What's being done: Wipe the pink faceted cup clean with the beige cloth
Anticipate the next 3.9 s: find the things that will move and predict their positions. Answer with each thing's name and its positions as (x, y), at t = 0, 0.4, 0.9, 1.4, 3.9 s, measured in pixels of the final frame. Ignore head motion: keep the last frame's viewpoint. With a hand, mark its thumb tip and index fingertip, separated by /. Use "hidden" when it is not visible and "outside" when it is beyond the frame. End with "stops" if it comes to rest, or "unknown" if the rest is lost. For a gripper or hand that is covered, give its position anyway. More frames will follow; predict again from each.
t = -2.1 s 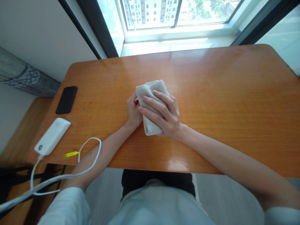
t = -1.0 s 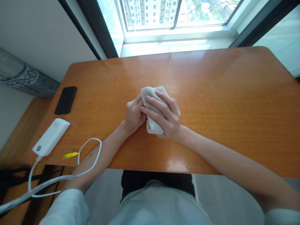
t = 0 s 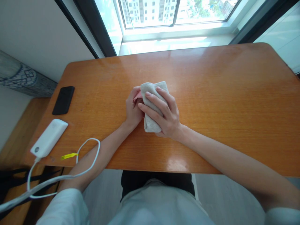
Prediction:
right hand: (148, 123)/(140, 106) (152, 127)/(142, 108) (151, 123)/(141, 105) (147, 120)/(139, 104) (150, 115)/(140, 100)

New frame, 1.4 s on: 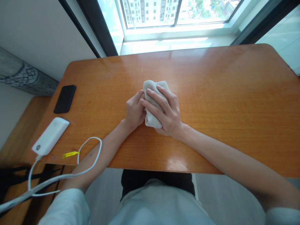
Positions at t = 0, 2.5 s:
right hand: (149, 120)/(141, 103) (152, 114)/(142, 99)

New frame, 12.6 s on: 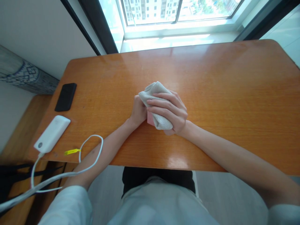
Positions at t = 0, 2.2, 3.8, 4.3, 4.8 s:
right hand: (162, 122)/(146, 113) (155, 125)/(143, 118) (156, 122)/(144, 114) (158, 125)/(144, 115) (156, 120)/(144, 112)

